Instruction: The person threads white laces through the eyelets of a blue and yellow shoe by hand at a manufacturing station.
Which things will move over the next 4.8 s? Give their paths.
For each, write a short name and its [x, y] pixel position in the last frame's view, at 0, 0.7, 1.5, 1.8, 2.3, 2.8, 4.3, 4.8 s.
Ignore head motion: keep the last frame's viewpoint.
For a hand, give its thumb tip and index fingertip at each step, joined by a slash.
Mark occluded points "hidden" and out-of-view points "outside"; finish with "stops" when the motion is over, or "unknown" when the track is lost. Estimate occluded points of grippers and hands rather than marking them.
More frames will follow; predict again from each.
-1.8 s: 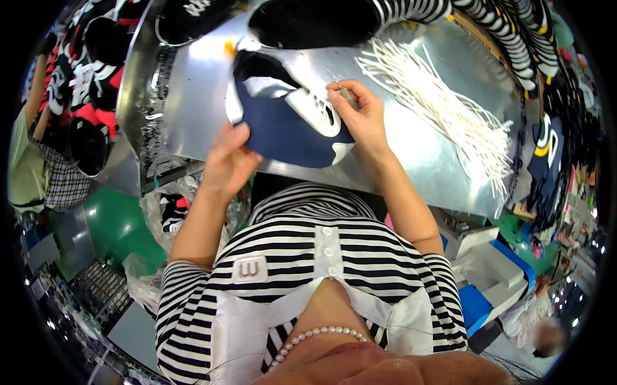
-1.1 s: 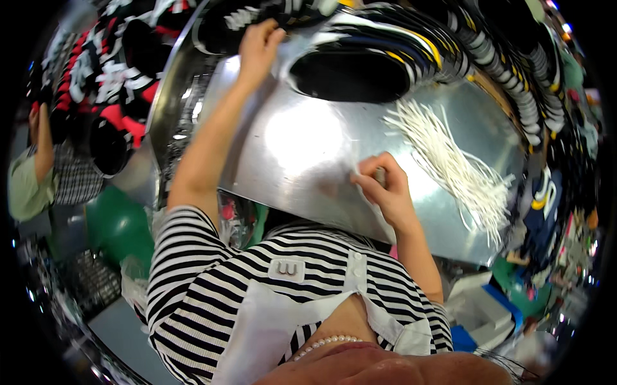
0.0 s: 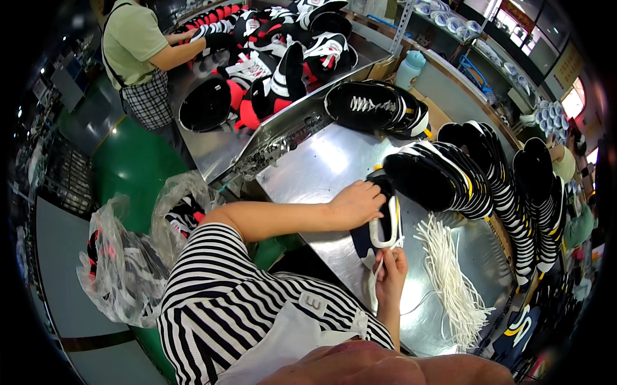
navy and yellow shoe upper: [380, 219] [374, 219] [377, 225] [376, 226] [379, 221] [363, 237] [372, 219] [411, 193]
white shoelace: [376, 279] [388, 261] [372, 268] [373, 272] [373, 269] [407, 295] [365, 275] [384, 234]
small metal awl: hidden hidden [390, 249] hidden hidden hidden [426, 256] [420, 263]
left hand: [378, 218]/[376, 205] [393, 219]/[397, 231] [387, 236]/[389, 238] [385, 239]/[387, 237] [389, 236]/[392, 235] [378, 258]/[388, 245] [365, 238]/[371, 227] [385, 197]/[388, 186]
right hand: [385, 251]/[385, 253] [403, 235]/[400, 238] [387, 250]/[385, 250] [394, 252]/[394, 248] [398, 250]/[400, 245] [391, 246]/[397, 244] [417, 245]/[420, 243] [372, 273]/[376, 269]

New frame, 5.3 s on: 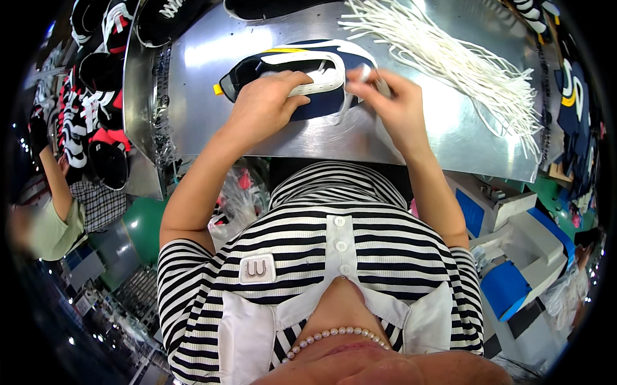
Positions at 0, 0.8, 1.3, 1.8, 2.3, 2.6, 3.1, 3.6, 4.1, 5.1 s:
navy and yellow shoe upper: [301, 79] [307, 74] [309, 72] [302, 78] [292, 79] [284, 82] [292, 83] [320, 80] [349, 90] [329, 76]
white shoelace: [349, 94] [345, 73] [347, 70] [347, 61] [325, 109] [324, 123] [321, 102] [269, 68] [238, 75] [326, 71]
small metal awl: [382, 87] hidden hidden hidden [394, 67] [370, 70] [373, 66] [417, 73] [430, 86] [400, 59]
left hand: [305, 97]/[306, 82] [328, 71]/[322, 67] [328, 77]/[325, 69] [325, 94]/[336, 82] [301, 107]/[306, 96] [306, 95]/[306, 99] [307, 80]/[310, 77] [159, 61]/[161, 57] [131, 76]/[132, 77] [268, 47]/[286, 47]
right hand: [351, 88]/[349, 80] [351, 89]/[359, 82] [346, 93]/[356, 87] [332, 82]/[349, 78] [368, 72]/[381, 65] [331, 83]/[357, 65] [342, 70]/[361, 65] [389, 77]/[402, 75] [412, 86]/[422, 85] [378, 57]/[380, 51]

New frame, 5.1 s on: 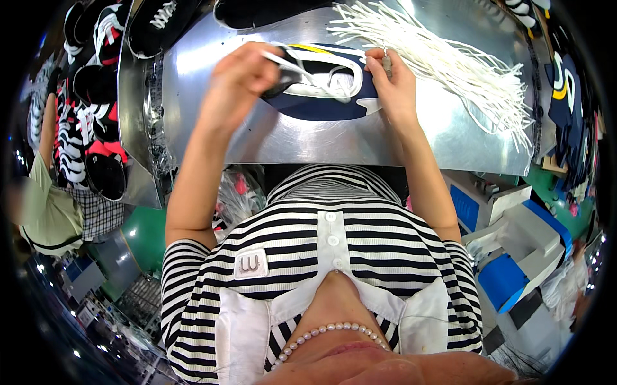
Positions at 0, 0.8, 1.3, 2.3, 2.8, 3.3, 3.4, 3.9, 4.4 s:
navy and yellow shoe upper: [318, 82] [323, 76] [311, 80] [306, 87] [299, 86] [304, 95] stops
white shoelace: [313, 79] [358, 106] [348, 91] [339, 108] [334, 107] [336, 126] [344, 123] [346, 115] [312, 98]
small metal awl: [387, 62] [404, 60] [372, 69] [366, 92] hidden hidden hidden hidden hidden
left hand: [256, 58]/[274, 57] [323, 118]/[330, 116] [307, 92]/[304, 78] [324, 86]/[318, 82] [314, 93]/[317, 92] [317, 102]/[320, 104] [317, 95]/[323, 106] [323, 97]/[319, 94] [266, 125]/[260, 113]
right hand: [365, 61]/[367, 54] [387, 55]/[377, 53] [349, 70]/[345, 62] [346, 89]/[345, 79] [327, 87]/[335, 67] [325, 91]/[331, 85] [347, 85]/[350, 84] [339, 62]/[337, 62] [343, 55]/[342, 55]

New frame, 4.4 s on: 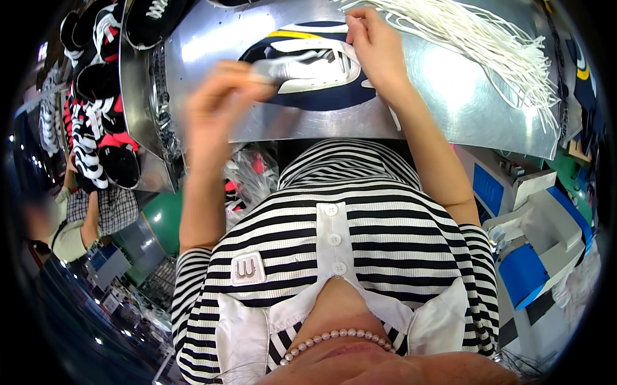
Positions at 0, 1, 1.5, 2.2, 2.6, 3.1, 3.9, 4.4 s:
navy and yellow shoe upper: [313, 67] [308, 65] [305, 72] [306, 83] [292, 87] [292, 84] [296, 78] [305, 73]
white shoelace: [313, 65] [329, 69] [339, 74] [328, 80] [320, 88] [316, 86] [314, 81] [330, 69]
small metal awl: hidden hidden [384, 86] [361, 16] [328, 55] hidden hidden [395, 56]
left hand: [263, 98]/[256, 85] [318, 83]/[305, 70] [321, 95]/[309, 85] [320, 109]/[306, 78] [307, 77]/[287, 57] [304, 80]/[288, 59] [299, 75]/[287, 52] [295, 66]/[288, 42]
right hand: [348, 20]/[348, 21] [338, 90]/[342, 73] [361, 93]/[367, 84] [327, 24]/[324, 12] [308, 62]/[309, 48] [322, 79]/[328, 65] [319, 77]/[327, 58] [376, 60]/[381, 52]

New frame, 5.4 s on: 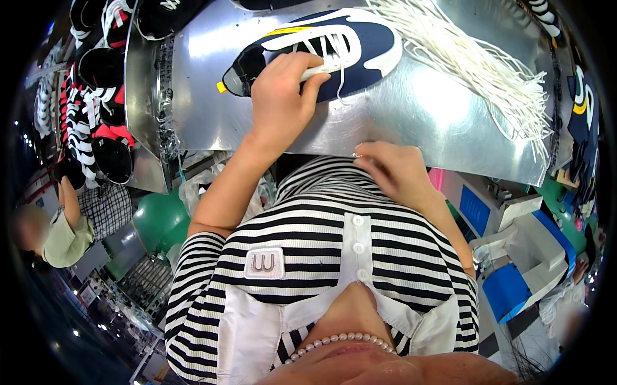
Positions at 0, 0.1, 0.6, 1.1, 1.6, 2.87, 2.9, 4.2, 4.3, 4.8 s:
navy and yellow shoe upper: [316, 55] [319, 49] [327, 52] [315, 72] [313, 72] [320, 74] [321, 74] [218, 99] [215, 105] [216, 115]
white shoelace: [335, 53] [341, 69] [344, 76] [350, 74] [350, 68] [352, 75] [352, 75] [229, 103] [228, 108] [228, 114]
small metal awl: [398, 126] [397, 130] [357, 123] [384, 67] [384, 70] hidden hidden [269, 121] [267, 124] [306, 122]
left hand: [325, 76]/[317, 65] [327, 81]/[321, 71] [329, 92]/[332, 81] [324, 85]/[327, 76] [338, 92]/[324, 78] [337, 101]/[325, 90] [337, 101]/[325, 90] [240, 120]/[228, 119] [237, 125]/[224, 124] [235, 130]/[225, 129]
right hand: [365, 158]/[361, 152] [371, 130]/[371, 121] [335, 129]/[336, 125] [358, 62]/[357, 59] [364, 64]/[368, 57] [357, 107]/[365, 104] [357, 106]/[364, 104] [265, 129]/[230, 78] [265, 131]/[225, 88] [288, 126]/[267, 100]

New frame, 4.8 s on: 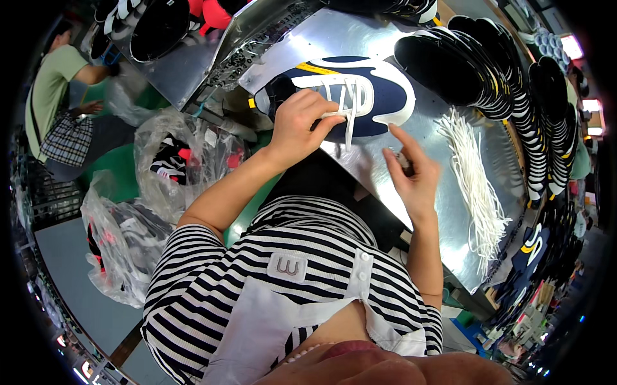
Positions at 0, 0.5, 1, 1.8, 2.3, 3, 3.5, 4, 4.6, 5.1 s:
navy and yellow shoe upper: [337, 96] [333, 33] [346, 23] [378, 73] [394, 118] [398, 142] [386, 135] [393, 136] [396, 140] [403, 139]
white shoelace: [349, 106] [351, 39] [365, 29] [389, 100] [401, 141] [417, 162] [405, 152] [406, 153] [401, 151] [415, 150]
small metal awl: [404, 162] [385, 91] [387, 46] [412, 98] [422, 127] [439, 175] [426, 139] [425, 164] [435, 160] [443, 157]
left hand: [339, 120]/[333, 112] [346, 56]/[340, 50] [358, 47]/[355, 38] [380, 100]/[386, 94] [394, 142]/[399, 135] [398, 149]/[405, 126] [404, 141]/[399, 115] [397, 140]/[401, 118] [394, 135]/[403, 114] [407, 145]/[414, 127]
right hand: [384, 154]/[392, 127] [364, 90]/[377, 44] [370, 46]/[377, 21] [408, 95]/[405, 85] [407, 132]/[407, 123] [427, 166]/[427, 158] [413, 132]/[415, 127] [416, 153]/[421, 149] [434, 157]/[436, 144] [430, 152]/[440, 141]

